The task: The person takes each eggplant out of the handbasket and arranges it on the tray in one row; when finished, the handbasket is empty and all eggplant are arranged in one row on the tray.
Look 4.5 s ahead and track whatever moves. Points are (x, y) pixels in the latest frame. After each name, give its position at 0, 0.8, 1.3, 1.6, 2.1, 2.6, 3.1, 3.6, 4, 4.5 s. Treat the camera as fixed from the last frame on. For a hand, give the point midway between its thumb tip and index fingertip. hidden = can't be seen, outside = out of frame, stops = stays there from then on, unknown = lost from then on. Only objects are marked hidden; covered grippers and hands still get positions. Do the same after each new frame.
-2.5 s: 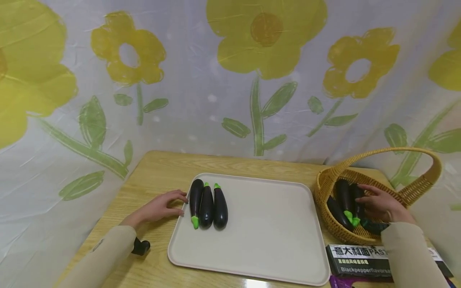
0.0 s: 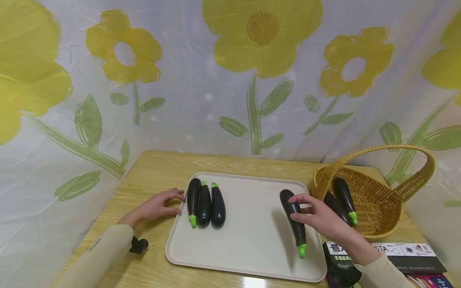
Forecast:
dark purple eggplant with green stem: (295, 219) (242, 208) (234, 202) (229, 204) stops
right hand: (283, 207) (233, 198) (225, 193) (223, 195) (224, 196) (224, 196) (223, 197) (223, 197) (231, 204) (263, 224)

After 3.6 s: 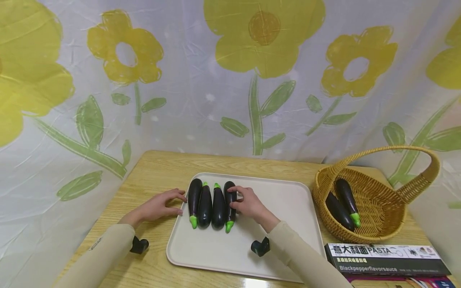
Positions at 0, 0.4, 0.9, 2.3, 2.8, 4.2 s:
right hand: (224, 197) (232, 204) (264, 225) (349, 183) (340, 189) (341, 188)

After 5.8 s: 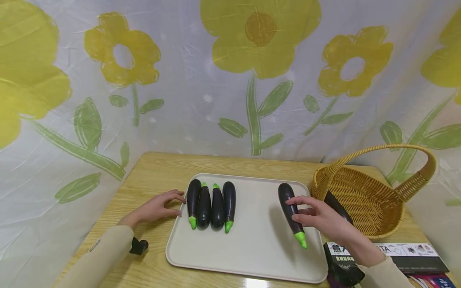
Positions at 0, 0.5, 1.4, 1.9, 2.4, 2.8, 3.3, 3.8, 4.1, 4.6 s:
dark purple eggplant with green stem: (291, 212) (255, 210) (243, 206) stops
right hand: (283, 208) (246, 203) (234, 201) (235, 202) (238, 203) (246, 212) (266, 226) (294, 221) (328, 198) (337, 191)

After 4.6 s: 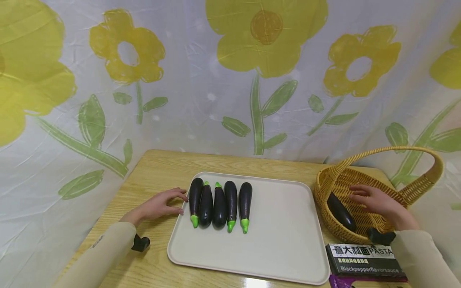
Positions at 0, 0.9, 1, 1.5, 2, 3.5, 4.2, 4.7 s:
dark purple eggplant with green stem: (340, 211) (340, 208) (341, 209) (349, 208) (351, 203) (331, 233) (267, 215) (259, 209)
right hand: (340, 192) (332, 198) (333, 197) (335, 202) (337, 198) (320, 226) (258, 211) (250, 204)

